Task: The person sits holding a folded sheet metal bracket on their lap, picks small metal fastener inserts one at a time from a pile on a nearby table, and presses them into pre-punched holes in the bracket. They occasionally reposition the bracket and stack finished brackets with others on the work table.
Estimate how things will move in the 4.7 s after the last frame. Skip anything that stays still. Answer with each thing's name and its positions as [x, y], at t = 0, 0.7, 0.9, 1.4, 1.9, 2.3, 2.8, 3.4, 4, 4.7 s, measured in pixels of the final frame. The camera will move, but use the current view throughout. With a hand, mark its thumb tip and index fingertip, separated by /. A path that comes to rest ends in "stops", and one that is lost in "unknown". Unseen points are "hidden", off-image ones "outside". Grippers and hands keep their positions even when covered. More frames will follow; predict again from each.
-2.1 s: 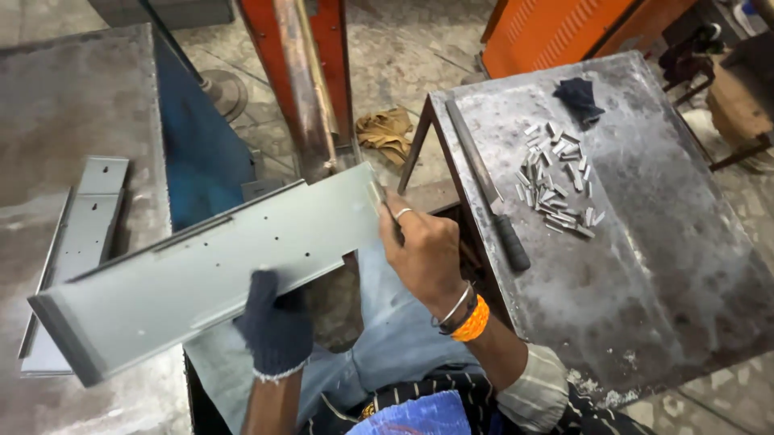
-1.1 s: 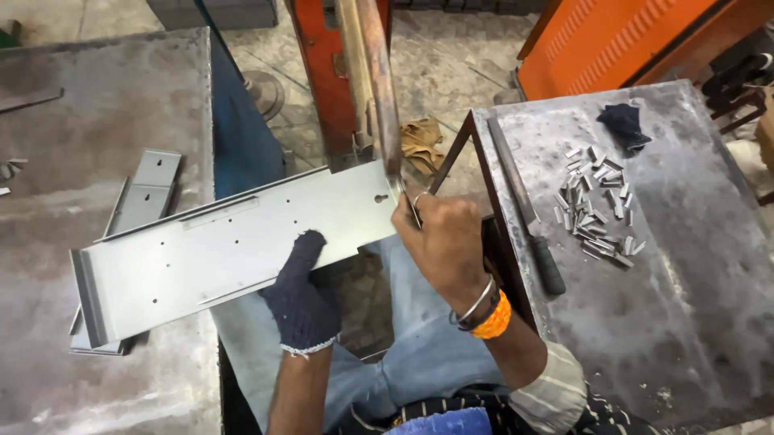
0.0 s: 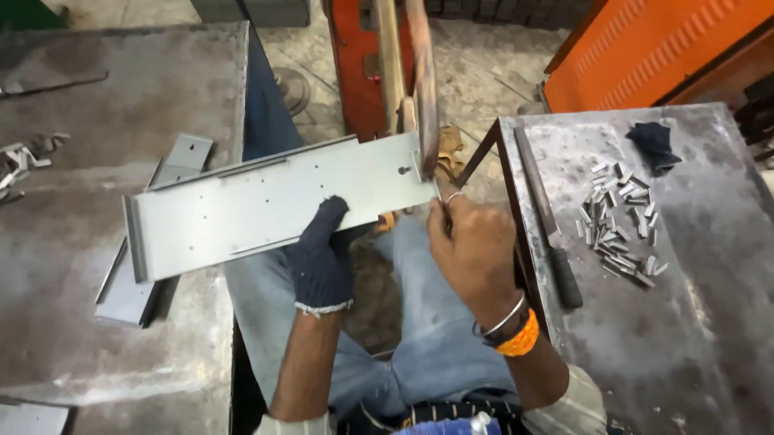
folded sheet metal bracket: [281, 205] outside outside [169, 403] stops
folded sheet metal bracket: [131, 294] [131, 294] [131, 294] [131, 294] [131, 294] [111, 288] [226, 261] [447, 250] [461, 241] [387, 246]
thin flat metal strip tool: [441, 208] [239, 379] [236, 383] [240, 356] [271, 311] [275, 299] [402, 237] [489, 232] [549, 228] [487, 219]
left hand: [322, 216]/[334, 205] [176, 416]/[169, 409] outside [189, 396]/[197, 393] [134, 267]/[169, 262] [135, 295]/[157, 277] [213, 270]/[210, 254] [395, 282]/[397, 259] [398, 279]/[400, 254] [370, 282]/[370, 260]
right hand: [427, 206]/[441, 220] [257, 390]/[275, 384] [250, 395]/[268, 388] [250, 367]/[272, 362] [282, 322]/[282, 316] [291, 311]/[288, 297] [412, 253]/[409, 241] [591, 241]/[597, 242] [571, 217]/[574, 219] [492, 220]/[506, 215]

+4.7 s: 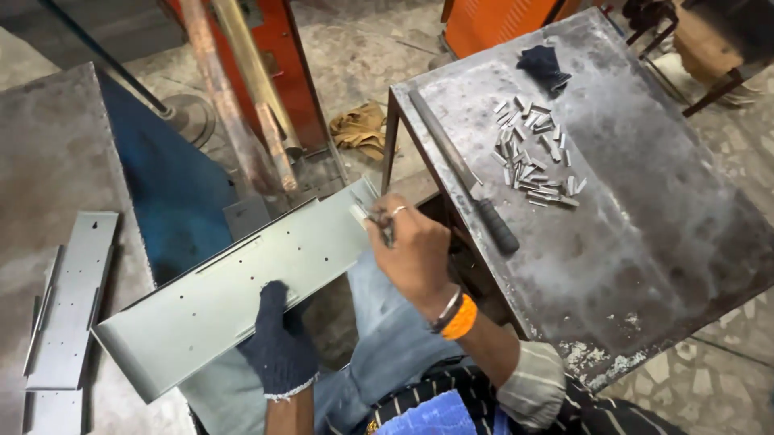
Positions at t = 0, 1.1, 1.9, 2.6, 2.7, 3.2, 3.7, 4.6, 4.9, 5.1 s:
folded sheet metal bracket: [242, 290] [83, 338] [81, 308] [115, 271] [98, 278] outside outside outside stops
folded sheet metal bracket: [73, 300] [73, 300] [73, 300] [73, 300] [73, 300] [73, 300] [73, 300] [73, 300] [59, 350] [35, 408]
thin flat metal strip tool: [368, 219] [304, 226] [296, 217] [308, 210] [301, 208] [179, 434] outside [125, 403] [122, 393] [121, 395]
small metal insert: [376, 214] [284, 208] [275, 197] [295, 176] [291, 180] [135, 360] outside hidden hidden hidden
left hand: [292, 311]/[283, 290] [238, 313]/[213, 294] [222, 288]/[207, 270] [205, 269]/[206, 252] [198, 276]/[198, 257] outside outside [80, 340]/[107, 337] [97, 361]/[104, 346] [76, 417]/[87, 387]
right hand: [373, 218]/[385, 208] [294, 225]/[316, 230] [283, 212]/[311, 222] [294, 217]/[315, 220] [289, 222]/[310, 221] [200, 433]/[230, 423] outside [136, 418]/[163, 422] [129, 410]/[157, 413] [130, 406]/[158, 404]

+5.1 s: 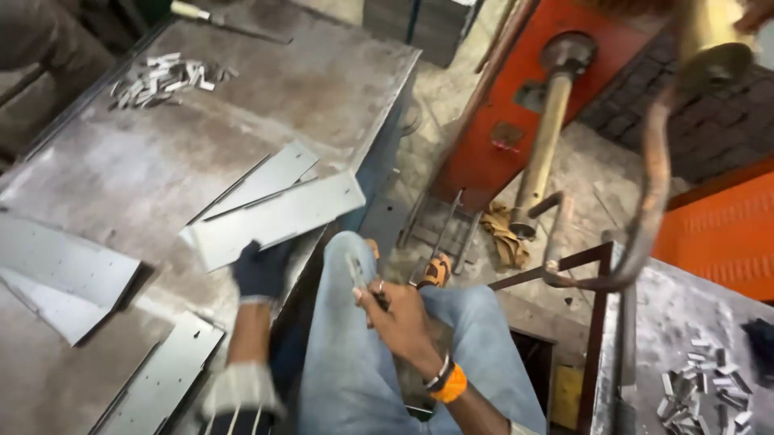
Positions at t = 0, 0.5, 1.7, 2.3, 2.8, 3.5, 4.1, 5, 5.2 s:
folded sheet metal bracket: [278, 220] [463, 298] outside outside outside outside outside outside outside
thin flat metal strip tool: [357, 273] [476, 277] [678, 355] [685, 371] [693, 370] [710, 368] [686, 371] [650, 320] [647, 314]
small metal insert: hidden hidden hidden hidden [696, 380] [724, 379] [688, 346] [649, 293] [645, 291]
left hand: [255, 237]/[272, 224] [360, 261]/[360, 248] [546, 323]/[547, 319] [551, 333]/[551, 327] [554, 332]/[554, 322] [553, 337]/[555, 324] [439, 313]/[445, 305] [493, 307]/[514, 289] [495, 306]/[517, 289]
right hand: [361, 287]/[366, 301] [469, 296]/[472, 284] [674, 359]/[682, 365] [682, 373]/[690, 382] [689, 382]/[690, 381] [716, 377]/[721, 381] [683, 360]/[698, 348] [643, 306]/[658, 287] [640, 304]/[646, 320]

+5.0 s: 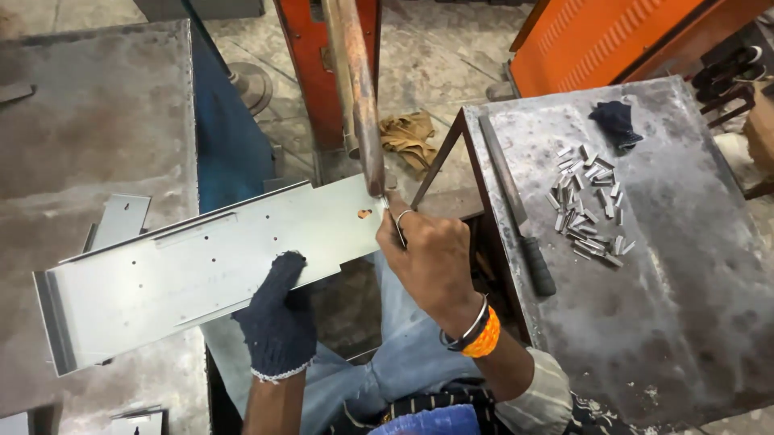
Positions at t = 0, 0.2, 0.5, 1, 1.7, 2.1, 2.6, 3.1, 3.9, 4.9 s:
folded sheet metal bracket: [215, 271] [158, 281] [159, 281] [167, 271] outside outside outside outside outside hidden
folded sheet metal bracket: [118, 224] [118, 224] [118, 224] [118, 224] [118, 224] [118, 224] [118, 224] outside [167, 294] [499, 233]
thin flat metal strip tool: [395, 226] [395, 221] [396, 210] [392, 209] [338, 258] [192, 402] [173, 407] [231, 344] [330, 264] [557, 225]
small metal insert: [382, 203] [382, 201] [383, 184] [379, 187] [321, 217] hidden hidden hidden hidden hidden
left hand: [297, 286]/[298, 261] [295, 286]/[298, 261] [297, 257]/[295, 240] [294, 249]/[292, 226] [254, 303]/[253, 288] outside/[171, 431] [201, 418]/[195, 410] [142, 290]/[123, 289] [221, 270]/[215, 283] [322, 264]/[329, 257]
right hand: [383, 218]/[388, 191] [382, 216]/[399, 226] [389, 205]/[394, 181] [381, 209]/[389, 198] [333, 259]/[343, 250] [213, 408]/[223, 397] [193, 415]/[199, 403] [240, 353]/[249, 352] [342, 277]/[343, 284] [563, 235]/[568, 233]

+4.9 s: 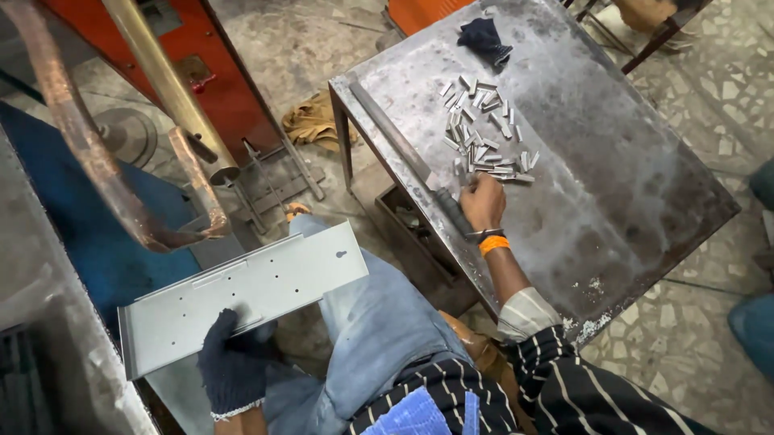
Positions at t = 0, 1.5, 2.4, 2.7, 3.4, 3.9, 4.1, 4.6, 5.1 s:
folded sheet metal bracket: [242, 297] [374, 272] [312, 290] [290, 305] [169, 383] outside outside outside outside
thin flat metal strip tool: [461, 176] [447, 173] [367, 224] [381, 215] [365, 226] [283, 253] [260, 258] [260, 258] [251, 256]
small metal insert: hidden hidden [378, 225] [390, 217] [351, 213] [262, 239] [234, 241] [233, 239] [220, 234]
left hand: [222, 320]/[232, 307] [321, 273]/[326, 263] [320, 290]/[319, 273] [304, 281]/[312, 267] [263, 332]/[244, 330] [213, 354]/[206, 338] [198, 348]/[182, 337] [189, 348]/[177, 338] [192, 333]/[160, 309]
right hand: [469, 184]/[473, 181] [448, 175]/[457, 172] [375, 230]/[381, 224] [379, 226]/[387, 222] [361, 228]/[366, 215] [275, 258]/[276, 231] [246, 258]/[247, 235] [243, 258]/[274, 264] [236, 263]/[245, 232]

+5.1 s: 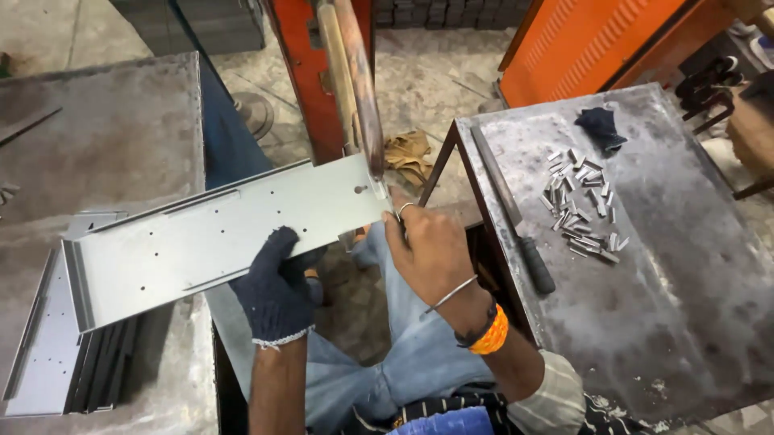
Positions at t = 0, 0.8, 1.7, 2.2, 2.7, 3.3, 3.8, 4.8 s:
folded sheet metal bracket: [227, 239] [196, 276] outside outside outside outside outside hidden
folded sheet metal bracket: [51, 338] [51, 338] [51, 338] [51, 338] [30, 332] [50, 322] [54, 322] [315, 260]
thin flat metal strip tool: [394, 215] [382, 235] [231, 403] [236, 376] [238, 363] [185, 328] [196, 304] [473, 222]
small metal insert: [379, 188] [361, 199] hidden hidden hidden hidden hidden hidden
left hand: [303, 266]/[292, 236] [284, 278]/[274, 255] outside [61, 358]/[53, 356] [46, 346]/[63, 346] [55, 340]/[93, 329] [71, 344]/[83, 327] [306, 279]/[309, 269]
right hand: [385, 215]/[394, 195] [373, 232]/[391, 241] [241, 415]/[263, 407] [245, 389]/[267, 384] [247, 375]/[273, 370] [187, 345]/[208, 346] [204, 319]/[213, 324] [473, 236]/[471, 236]

